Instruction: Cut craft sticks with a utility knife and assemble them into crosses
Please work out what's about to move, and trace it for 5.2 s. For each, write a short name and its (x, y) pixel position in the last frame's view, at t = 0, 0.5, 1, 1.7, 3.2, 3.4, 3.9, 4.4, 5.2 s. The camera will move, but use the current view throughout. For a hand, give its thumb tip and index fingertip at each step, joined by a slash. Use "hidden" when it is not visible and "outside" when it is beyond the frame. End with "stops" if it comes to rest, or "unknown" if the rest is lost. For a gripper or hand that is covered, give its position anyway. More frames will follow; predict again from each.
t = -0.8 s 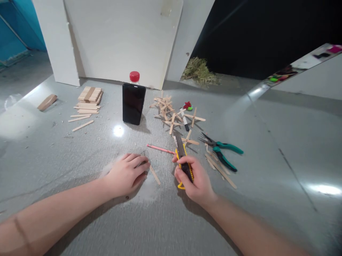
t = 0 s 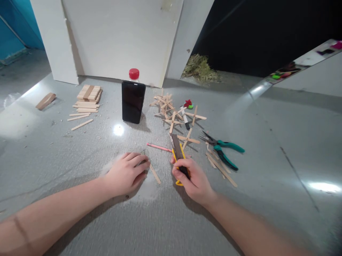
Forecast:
yellow utility knife: (180, 159) (180, 159) (180, 165) (186, 185) (189, 182) (186, 183) (186, 183) (185, 185) (185, 187)
right hand: (176, 169)/(174, 169) (176, 170)/(172, 169) (170, 194)/(173, 156) (171, 174)/(169, 166) (166, 172)/(163, 170) (165, 172)/(160, 171) (165, 173)/(161, 172) stops

